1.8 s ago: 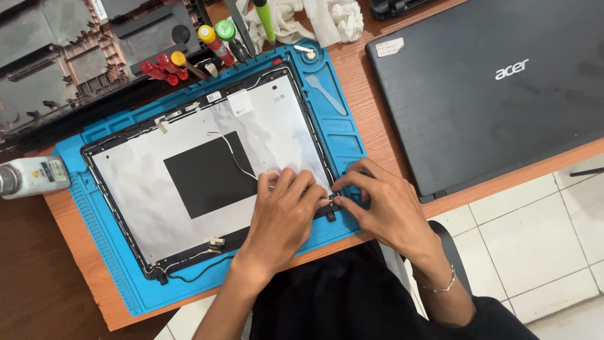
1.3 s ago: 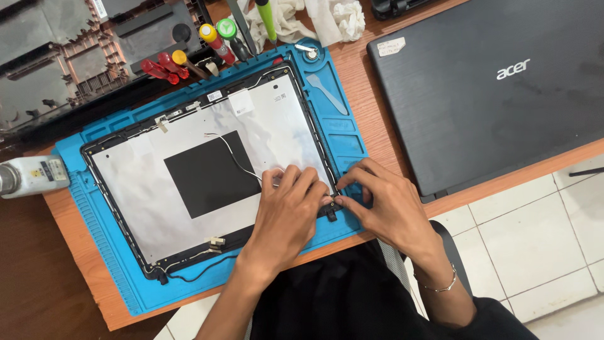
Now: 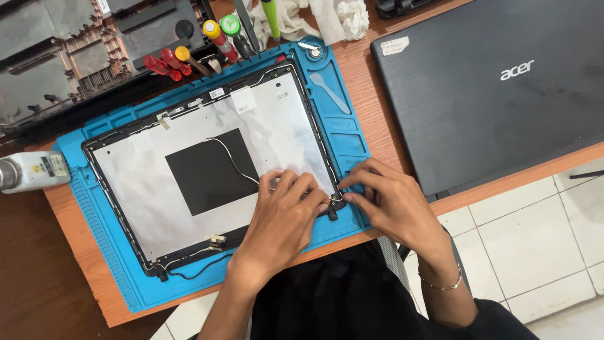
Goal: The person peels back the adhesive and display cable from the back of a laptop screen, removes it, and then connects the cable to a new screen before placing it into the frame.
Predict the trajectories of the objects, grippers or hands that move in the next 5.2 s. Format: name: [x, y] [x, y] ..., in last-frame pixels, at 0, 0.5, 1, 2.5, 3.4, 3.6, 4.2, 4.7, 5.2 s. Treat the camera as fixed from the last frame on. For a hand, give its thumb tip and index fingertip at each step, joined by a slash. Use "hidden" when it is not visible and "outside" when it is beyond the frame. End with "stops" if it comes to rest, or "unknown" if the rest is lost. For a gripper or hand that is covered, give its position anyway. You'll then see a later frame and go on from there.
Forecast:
thin white and black antenna cable: [248, 177] [248, 175] [250, 175] [246, 187] [249, 191] [251, 192] [244, 211] [247, 210] [248, 206]
left hand: [319, 207]/[321, 204] [320, 206]/[321, 204] [302, 211]/[321, 202] [311, 211]/[318, 202] [322, 211]/[323, 207] [327, 214]/[326, 211] [309, 214]/[316, 204] [304, 218]/[320, 204] [309, 214]/[321, 205]
right hand: [345, 201]/[345, 186] [344, 201]/[344, 189] [345, 202]/[346, 191] [354, 207]/[334, 203] [345, 201]/[343, 196] [346, 201]/[343, 196] [348, 205]/[340, 198] [353, 207]/[335, 200] [355, 209]/[333, 205]

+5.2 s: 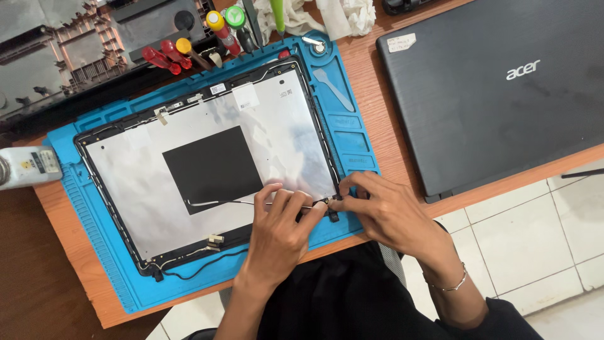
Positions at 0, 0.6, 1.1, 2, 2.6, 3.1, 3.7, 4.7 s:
thin white and black antenna cable: [247, 202] [246, 202] [244, 203] [244, 198] [244, 191] [246, 182] [246, 181] [243, 200]
left hand: [310, 212]/[322, 203] [319, 210]/[319, 203] [315, 205]/[315, 203] [322, 218]/[320, 206] [314, 210]/[321, 200] [314, 210]/[322, 205] [314, 211]/[320, 204] [314, 204]/[316, 201]
right hand: [357, 208]/[335, 204] [348, 199]/[341, 194] [350, 203]/[340, 196] [354, 205]/[333, 196] [350, 206]/[332, 200] [346, 204]/[336, 197] [351, 207]/[334, 200] [350, 212]/[333, 202]

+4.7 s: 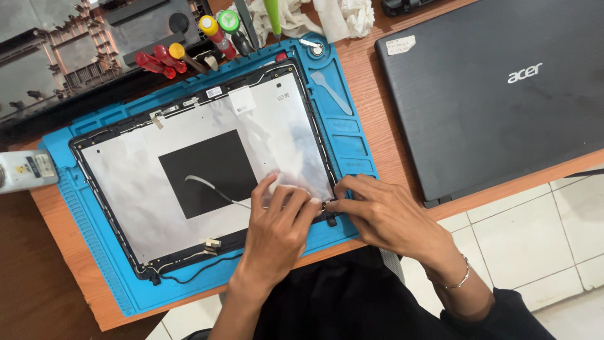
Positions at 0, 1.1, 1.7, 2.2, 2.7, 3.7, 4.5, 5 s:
thin white and black antenna cable: [241, 204] [240, 233] [254, 250] [256, 271] [256, 268] [317, 256] stops
left hand: [313, 208]/[314, 204] [313, 227]/[313, 217] [321, 236]/[328, 220] [312, 234]/[325, 220] [315, 228]/[323, 216] [223, 219]/[217, 206] [298, 198]/[266, 153] [315, 207]/[287, 159]
right hand: [349, 215]/[332, 205] [344, 204]/[341, 197] [346, 202]/[343, 195] [347, 201]/[341, 195] [347, 210]/[340, 201] [344, 163]/[340, 137] [339, 150]/[336, 121] [337, 147]/[333, 118]

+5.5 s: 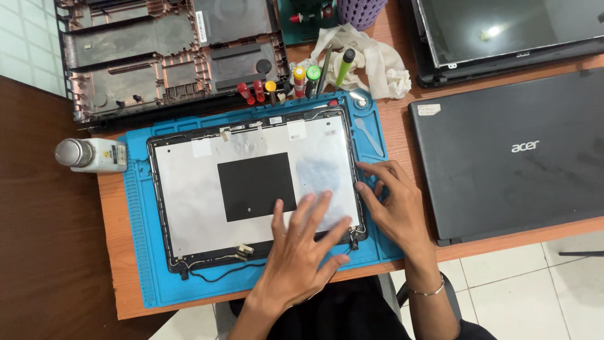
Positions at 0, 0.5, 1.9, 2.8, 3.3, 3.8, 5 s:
left hand: [349, 261]/[348, 224] [354, 269]/[355, 243] [187, 244]/[186, 226] [163, 251]/[154, 236] [217, 248]/[181, 220] [232, 256]/[230, 244] [212, 265]/[185, 233]
right hand: [357, 186]/[360, 162] [357, 185]/[359, 162] [348, 180]/[355, 158] [346, 178]/[355, 155] [344, 176]/[353, 153] [345, 177]/[354, 154] [298, 198]/[294, 172]

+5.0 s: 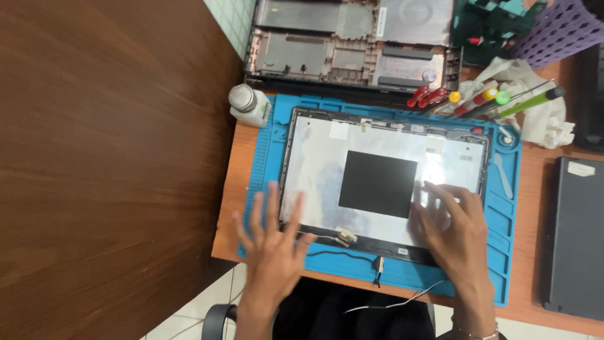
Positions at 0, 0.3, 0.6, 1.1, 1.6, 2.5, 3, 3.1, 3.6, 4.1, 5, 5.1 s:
left hand: [313, 234]/[302, 196] [343, 216]/[335, 182] [335, 203]/[329, 170] [376, 220]/[376, 180] [398, 181]/[395, 142] [312, 158]/[293, 125] [311, 228]/[305, 194] [312, 237]/[311, 203] [257, 213]/[227, 189] [261, 192]/[236, 167] [293, 190]/[285, 191] [308, 190]/[301, 186]
right hand: [418, 208]/[427, 182] [413, 210]/[419, 185] [413, 210]/[420, 185] [411, 209]/[419, 184] [413, 206]/[419, 192] [408, 206]/[414, 191] [407, 208]/[412, 193] [408, 207]/[412, 192] [399, 214]/[405, 196] [392, 217]/[398, 197] [395, 213]/[405, 187] [403, 212]/[416, 185]

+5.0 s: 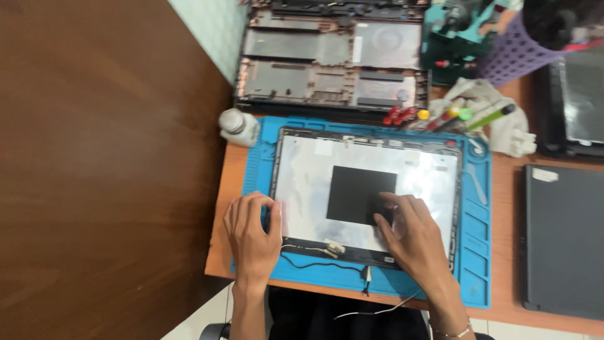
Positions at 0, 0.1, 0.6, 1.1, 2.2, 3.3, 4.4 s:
glossy laptop LCD panel: [585, 94] [585, 94] [585, 94] [585, 94] [585, 94] outside outside
left hand: [279, 205]/[271, 207] [294, 203]/[286, 200] [357, 193]/[349, 197] [452, 198]/[444, 200] [547, 147]/[535, 127] [593, 142]/[587, 121] [576, 148]/[575, 128]
right hand: [376, 218]/[382, 193] [383, 216]/[392, 190] [429, 217]/[438, 202] [545, 227]/[543, 215] outside outside outside

